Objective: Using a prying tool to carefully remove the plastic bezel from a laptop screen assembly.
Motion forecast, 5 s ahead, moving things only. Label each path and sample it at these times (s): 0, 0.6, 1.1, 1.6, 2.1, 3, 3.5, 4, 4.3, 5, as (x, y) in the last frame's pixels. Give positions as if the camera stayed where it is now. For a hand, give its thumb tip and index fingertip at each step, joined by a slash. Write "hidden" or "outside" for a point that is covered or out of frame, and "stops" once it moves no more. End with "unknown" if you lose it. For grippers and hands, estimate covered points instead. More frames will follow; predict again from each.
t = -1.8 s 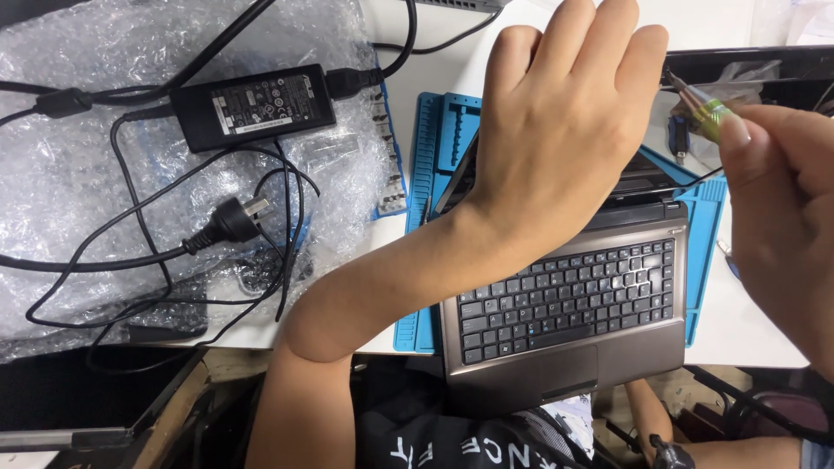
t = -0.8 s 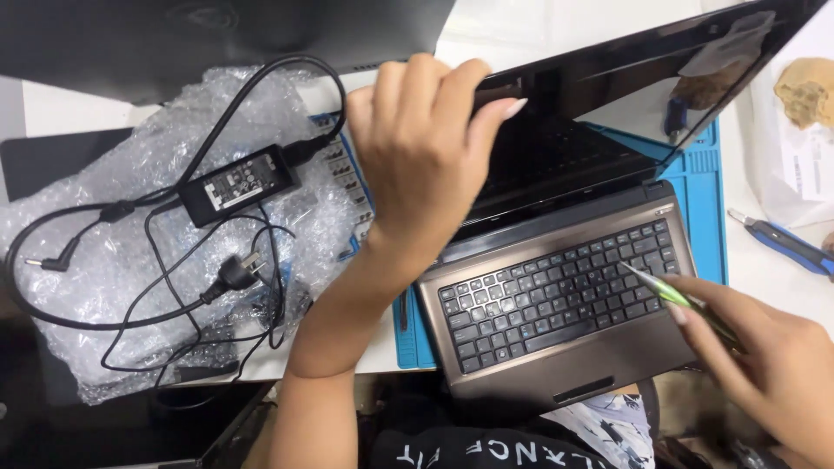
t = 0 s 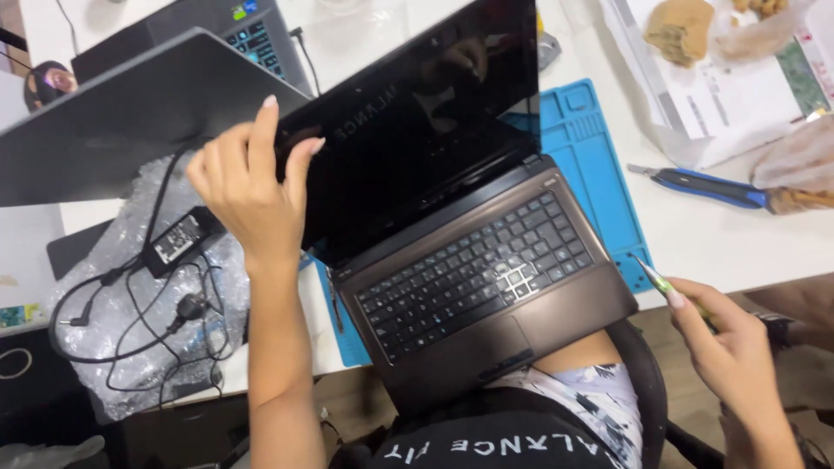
green precision screwdriver: (671, 293) (687, 307) (687, 286) (695, 286) (695, 291) (620, 337) (621, 352) (631, 374) stops
brown ASUS laptop: (446, 221) (450, 230) (445, 240) stops
tiny screw: hidden hidden hidden hidden hidden hidden (558, 351) (570, 366) stops
left hand: (319, 138)/(271, 107) (417, 100)/(406, 113) (571, 181)/(568, 184) (558, 178)/(571, 179) (564, 172)/(574, 181) (565, 325)/(573, 329) (555, 349)/(556, 345) (544, 356)/(566, 357) (545, 359)/(567, 360) (550, 363)/(569, 364)
right hand: (674, 300)/(660, 287) (695, 310)/(677, 298) (700, 291)/(677, 277) (708, 291)/(684, 278) (708, 296)/(683, 283) (633, 340)/(608, 326) (622, 360)/(605, 342) (629, 381)/(606, 360) (631, 384)/(607, 362) (625, 388)/(605, 361)

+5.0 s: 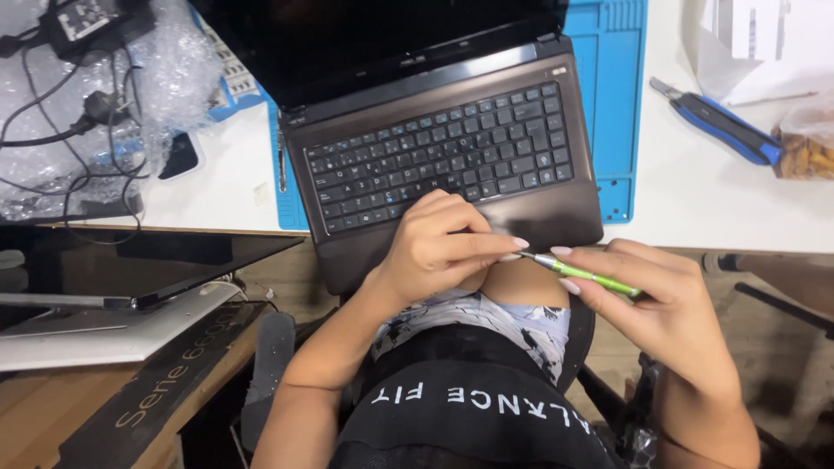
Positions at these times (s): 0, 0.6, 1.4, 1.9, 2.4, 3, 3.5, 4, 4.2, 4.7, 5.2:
green precision screwdriver: (584, 275) (559, 272) (489, 266) (399, 216) (200, 51) outside outside outside outside outside outside
brown ASUS laptop: (424, 104) (424, 104) (424, 104) (424, 104) (424, 104) (424, 104) (424, 104) (410, 96) (405, 100) (401, 91) (410, 87)
tiny screw: (520, 254) (498, 257) (418, 253) hidden hidden outside outside outside outside hidden hidden
left hand: (501, 242)/(521, 244) (476, 242)/(497, 251) (416, 256)/(415, 240) (328, 194)/(328, 182) (144, 9)/outside outside outside outside outside outside outside
right hand: (572, 284)/(561, 252) (549, 285)/(538, 255) (475, 271)/(470, 244) (386, 219)/(384, 185) (197, 55)/(201, 32) (192, 5)/outside outside outside outside outside outside

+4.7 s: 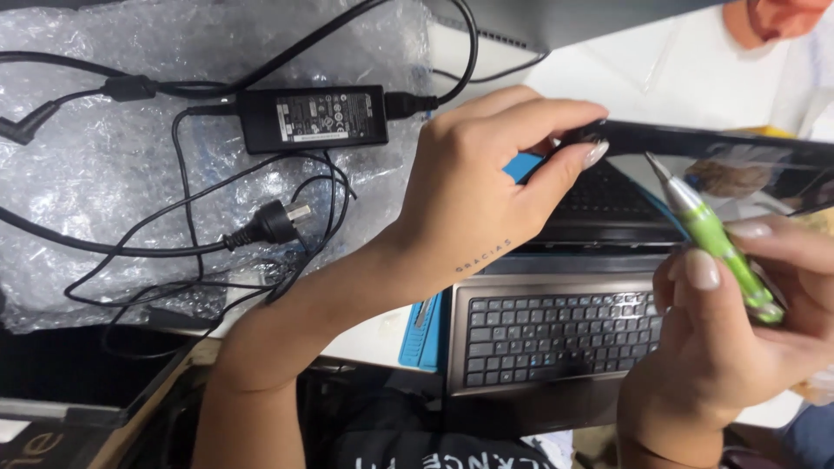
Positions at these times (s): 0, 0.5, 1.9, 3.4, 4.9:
green precision screwdriver: (714, 237) (734, 215) (714, 174) (662, 218) (685, 257)
left hand: (593, 144)/(600, 120) (586, 134)/(588, 110) (571, 122)/(580, 100) (562, 126)/(587, 96) (590, 112)/(595, 136)
right hand: (706, 254)/(746, 244) (755, 246)/(778, 210) (774, 182)/(736, 197) (648, 215)/(690, 221) (686, 282)/(694, 253)

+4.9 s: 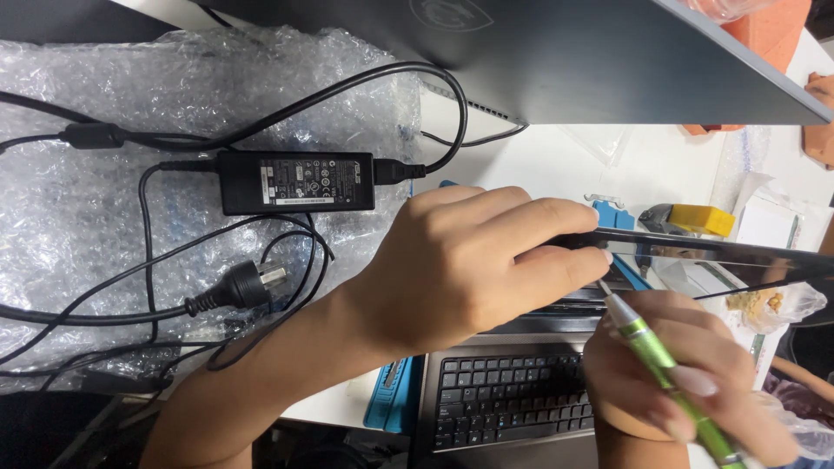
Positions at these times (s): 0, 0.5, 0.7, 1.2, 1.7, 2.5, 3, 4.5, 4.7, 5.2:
green precision screwdriver: (665, 371) (629, 351) (628, 346) (643, 347) (631, 368) (626, 360) (642, 375) (678, 373) (684, 360) (660, 348)
brown ASUS laptop: (547, 341) (549, 335) (549, 334) (545, 338) (563, 358) (577, 359) (613, 359) (603, 344) (592, 342) (569, 342)
left hand: (586, 238)/(589, 260) (570, 219)/(594, 229) (571, 220)/(593, 223) (568, 228)/(592, 216) (623, 256)/(589, 266) (619, 261)/(629, 239) (627, 249)/(627, 237) (591, 251)/(605, 224) (587, 251)/(602, 224) (584, 250)/(596, 224)
right hand: (668, 403)/(671, 364) (606, 337)/(656, 359) (606, 323)/(656, 350) (607, 340)/(693, 356) (589, 354)/(623, 332) (589, 359)/(646, 341) (612, 353)/(621, 330) (634, 378)/(652, 337) (649, 368)/(669, 336) (635, 351)/(665, 321)

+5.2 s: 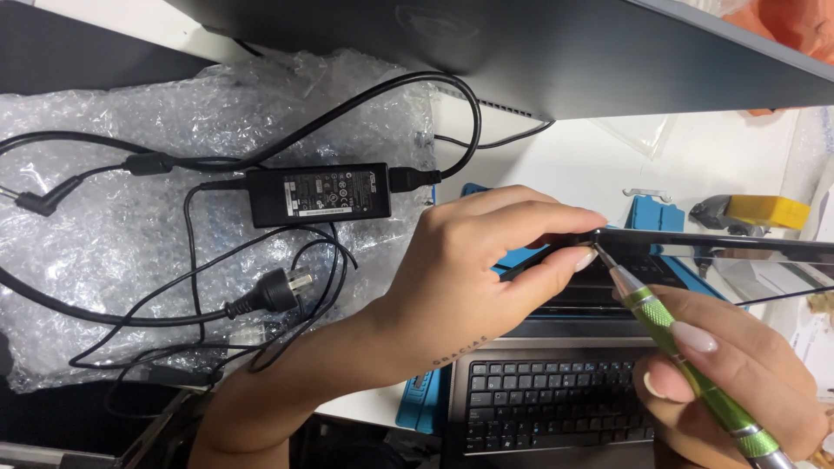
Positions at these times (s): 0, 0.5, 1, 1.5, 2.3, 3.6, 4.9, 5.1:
green precision screwdriver: (682, 354) (673, 350) (675, 354) (680, 378) (686, 354) (635, 321) (616, 322) (612, 316)
brown ASUS laptop: (571, 345) (551, 343) (547, 339) (548, 363) (536, 363) (515, 381) (524, 393) (523, 391)
tiny screw: (594, 244) (594, 243) (597, 245) (590, 253) (595, 248) (586, 261) (575, 269) (577, 265)
left hand: (587, 251)/(596, 224) (583, 247)/(593, 220) (582, 249)/(592, 224) (577, 263)/(587, 240) (576, 259)/(578, 247) (577, 271)/(574, 251) (577, 264)/(577, 245) (581, 261)/(579, 240)
right hand: (655, 357)/(686, 325) (656, 366)/(670, 326) (653, 355)/(683, 320) (654, 377)/(684, 347) (662, 348)/(709, 352) (625, 337)/(664, 320) (610, 344)/(651, 318) (595, 340)/(651, 302)

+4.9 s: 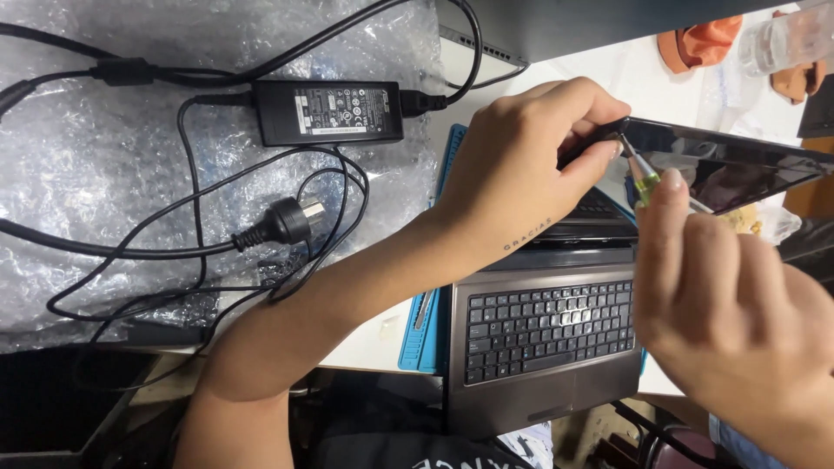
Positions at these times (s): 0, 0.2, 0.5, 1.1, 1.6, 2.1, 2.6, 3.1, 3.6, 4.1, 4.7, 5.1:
right hand: (642, 207)/(678, 175) (628, 207)/(673, 167) (669, 187)/(660, 244) (640, 207)/(692, 168) (668, 195)/(652, 217) (680, 213)/(683, 172) (647, 199)/(670, 173) (677, 195)/(649, 192) (657, 189)/(679, 173) (659, 189)/(652, 186) (670, 198)/(675, 176) (643, 196)/(680, 171)

